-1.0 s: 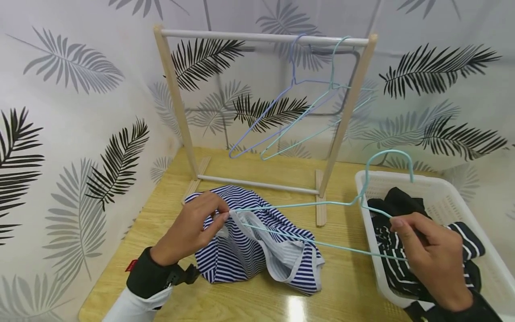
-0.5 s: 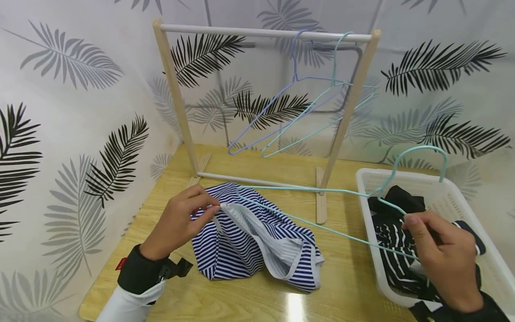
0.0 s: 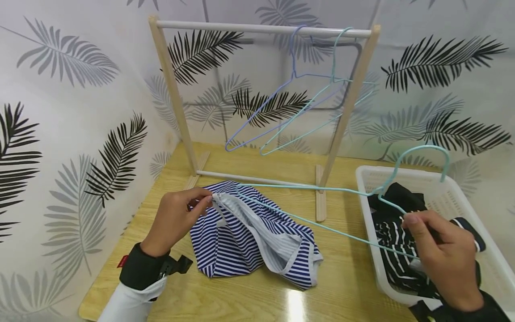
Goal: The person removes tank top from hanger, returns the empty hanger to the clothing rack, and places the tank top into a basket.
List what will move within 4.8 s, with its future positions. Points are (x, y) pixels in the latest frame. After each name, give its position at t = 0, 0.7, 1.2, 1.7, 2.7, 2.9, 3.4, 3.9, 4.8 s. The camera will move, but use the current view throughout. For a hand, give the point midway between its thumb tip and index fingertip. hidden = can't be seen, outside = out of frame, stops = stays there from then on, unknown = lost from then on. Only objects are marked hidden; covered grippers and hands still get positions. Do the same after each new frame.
mint green hanger: (369, 212) (369, 212) (370, 212) (357, 213) (323, 221) (322, 222) (314, 228) (309, 225) (284, 190)
left hand: (218, 196) (217, 201) (216, 196) (212, 181) (250, 207) (252, 209) (239, 221) (233, 219) (209, 200)
right hand: (396, 215) (395, 215) (398, 213) (384, 215) (353, 218) (351, 220) (343, 223) (339, 221) (354, 193)

